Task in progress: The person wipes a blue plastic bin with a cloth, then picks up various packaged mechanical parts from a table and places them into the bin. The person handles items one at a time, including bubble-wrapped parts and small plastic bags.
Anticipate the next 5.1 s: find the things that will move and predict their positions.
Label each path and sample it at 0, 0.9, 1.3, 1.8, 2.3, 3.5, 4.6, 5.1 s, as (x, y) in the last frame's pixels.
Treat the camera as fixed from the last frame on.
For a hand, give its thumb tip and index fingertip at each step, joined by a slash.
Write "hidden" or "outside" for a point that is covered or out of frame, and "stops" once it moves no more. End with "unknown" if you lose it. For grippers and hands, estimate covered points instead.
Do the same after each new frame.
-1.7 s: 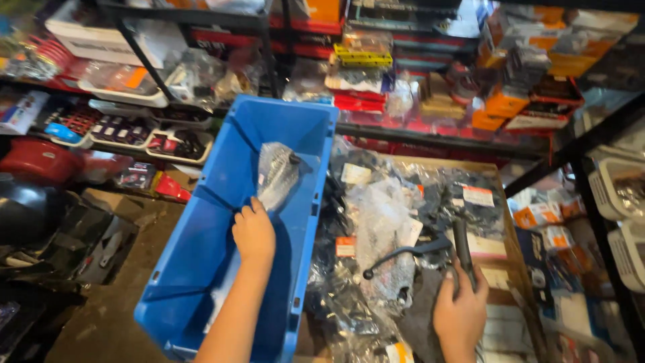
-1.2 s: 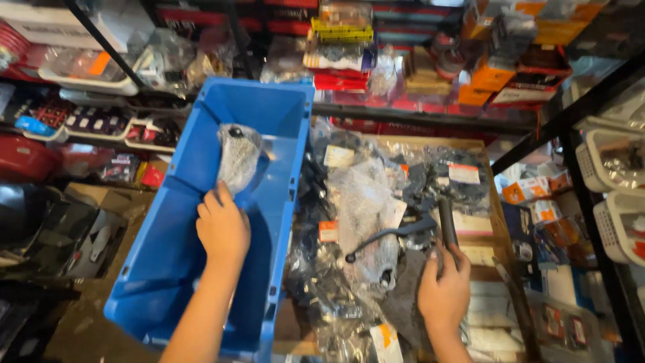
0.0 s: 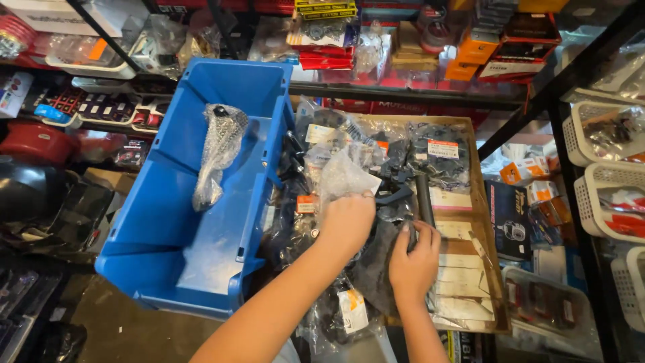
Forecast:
black brake lever: (391, 196) (237, 127) (249, 145) (235, 154) stops
large bubble-wrapped part: (346, 179) (346, 179) (346, 179) (346, 179) (347, 193) (353, 182) (354, 218) (320, 210)
left hand: (362, 205)/(360, 203) (225, 160)/(214, 162) (222, 164)/(220, 155) (284, 157)/(291, 140) (364, 228)/(344, 232) (349, 221)/(341, 212) (371, 180)/(374, 173) (263, 184)/(260, 160)

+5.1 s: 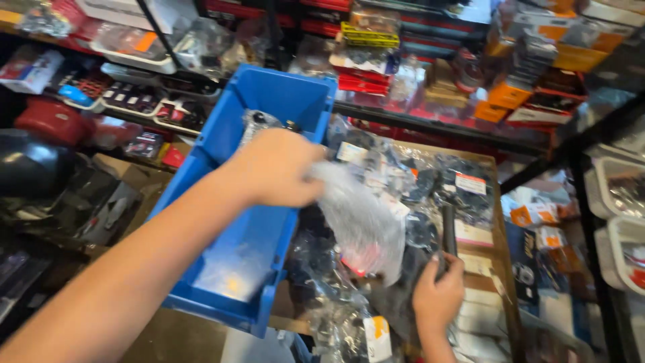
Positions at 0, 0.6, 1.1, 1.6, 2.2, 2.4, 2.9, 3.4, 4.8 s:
large bubble-wrapped part: (361, 222) (250, 127) (275, 157) stops
brake pump bag with red card: (368, 217) (368, 217) (368, 217) (368, 217) (368, 217) (376, 207) (373, 199) (383, 211) (263, 159)
left hand: (314, 189)/(312, 167) (243, 171)/(233, 161) (255, 183)/(250, 171) (325, 244)/(329, 218) (356, 242)/(343, 225) (356, 233)/(344, 215) (353, 206)/(347, 205) (376, 228)/(351, 206) (250, 164)/(235, 159)
right hand: (435, 262)/(444, 259) (437, 260)/(446, 258) (435, 261)/(442, 260) (433, 258)/(440, 256) (430, 257)/(438, 253) (430, 255)/(438, 253) (428, 256)/(435, 254) (415, 265)/(426, 256) (412, 262)/(423, 245)

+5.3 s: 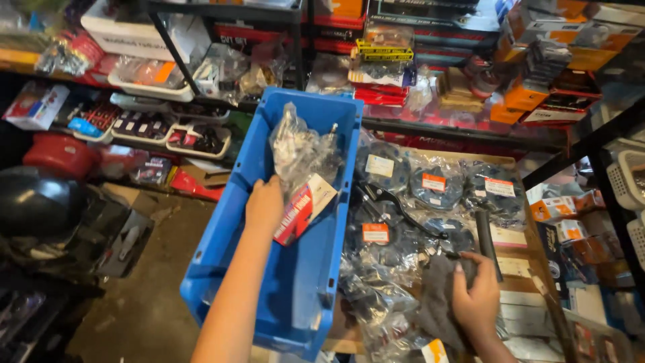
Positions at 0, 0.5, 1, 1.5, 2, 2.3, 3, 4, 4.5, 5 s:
black brake lever with cylinder: (391, 204) (391, 204) (391, 204) (390, 193) (365, 196) (367, 187) (319, 157) (335, 177) stops
left hand: (279, 189)/(276, 183) (295, 222)/(276, 189) (396, 237)/(381, 242) (398, 211)/(373, 224) (393, 218)/(363, 208) (385, 197)/(358, 197) (308, 200)/(296, 179) (291, 235)/(286, 221) outside outside/(453, 351)

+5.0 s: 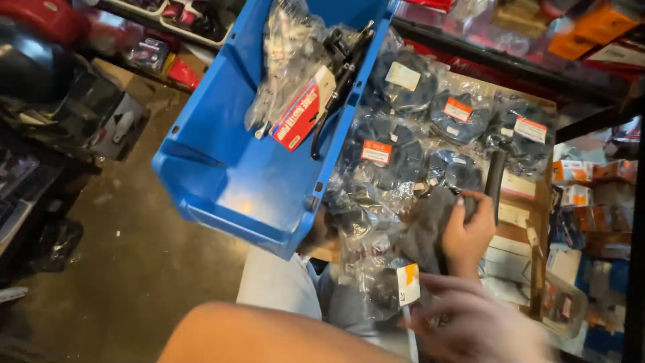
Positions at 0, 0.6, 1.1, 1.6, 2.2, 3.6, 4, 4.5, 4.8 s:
dark grey cloth: (425, 230) (487, 260) (438, 302) (399, 336) (538, 208) (527, 230) stops
bagged black part with orange-white label: (393, 287) (393, 287) (393, 287) (387, 275) (360, 265) (260, 261) (214, 241) (243, 196) (252, 191)
left hand: (430, 333)/(430, 282) (334, 317)/(333, 302) (374, 314)/(360, 312) (363, 304)/(359, 316) (322, 291)/(333, 306) (257, 270)/(225, 233) (216, 248)/(178, 213) (235, 211)/(182, 179) (268, 220)/(248, 202)
right hand: (461, 204)/(465, 195) (482, 247)/(496, 235) unknown

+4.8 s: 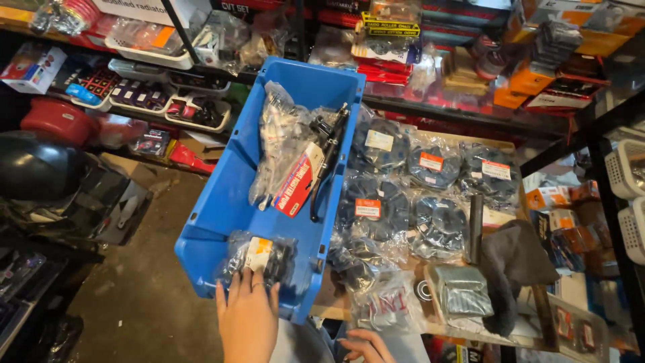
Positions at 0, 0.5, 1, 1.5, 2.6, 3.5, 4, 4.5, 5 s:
grey-green wrapped packet: (459, 291) (459, 291) (459, 291) (459, 291) (451, 287) (389, 242) (245, 246) (239, 255) (275, 128)
left hand: (275, 285)/(255, 270) (293, 271)/(273, 241) (286, 305)/(254, 278) (306, 327)/(294, 311) (376, 327)/(375, 293) (268, 351)/(268, 331) outside/(242, 357) (234, 286)/(229, 279) (284, 138)/(267, 134)
right hand: (352, 351)/(343, 347) (364, 343)/(355, 341) (365, 328)/(396, 279) (373, 339)/(397, 277) (458, 319)/(460, 266) (373, 291)/(397, 217) (255, 274)/(255, 228) (248, 284)/(265, 241) (404, 272)/(432, 258)

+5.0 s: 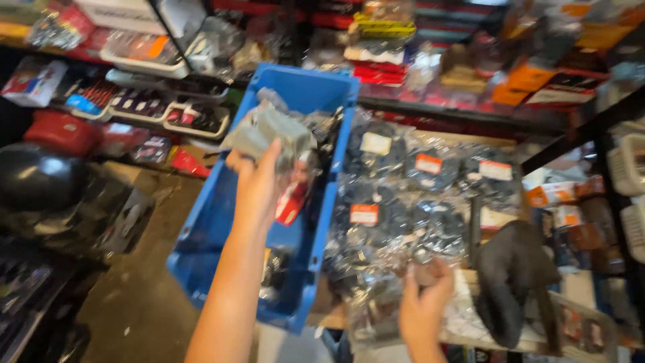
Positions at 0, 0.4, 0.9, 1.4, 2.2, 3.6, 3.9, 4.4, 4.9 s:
grey-green wrapped packet: (267, 136) (302, 99) (302, 99) (302, 99) (302, 99) hidden hidden hidden hidden
grey plastic bag with red lettering: (378, 313) (378, 313) (381, 304) (393, 302) (425, 339) (319, 101) (327, 86) (329, 101) (329, 101)
black part in clear unlabelled bag: (355, 272) (355, 272) (355, 272) (355, 272) (355, 272) (355, 272) (355, 272) (355, 272) (368, 269)
left hand: (275, 148)/(259, 143) (315, 122)/(315, 112) (386, 351)/(390, 341) (395, 352)/(396, 319) (396, 346)/(400, 343) (299, 89)/(307, 72) (328, 105)/(314, 71) (377, 196)/(384, 165) (371, 302)/(357, 245)
right hand: (405, 277)/(432, 262) (403, 265)/(418, 253) (403, 266)/(417, 253) (445, 266)/(454, 255) (444, 268)/(449, 267) (442, 265)/(448, 265) stops

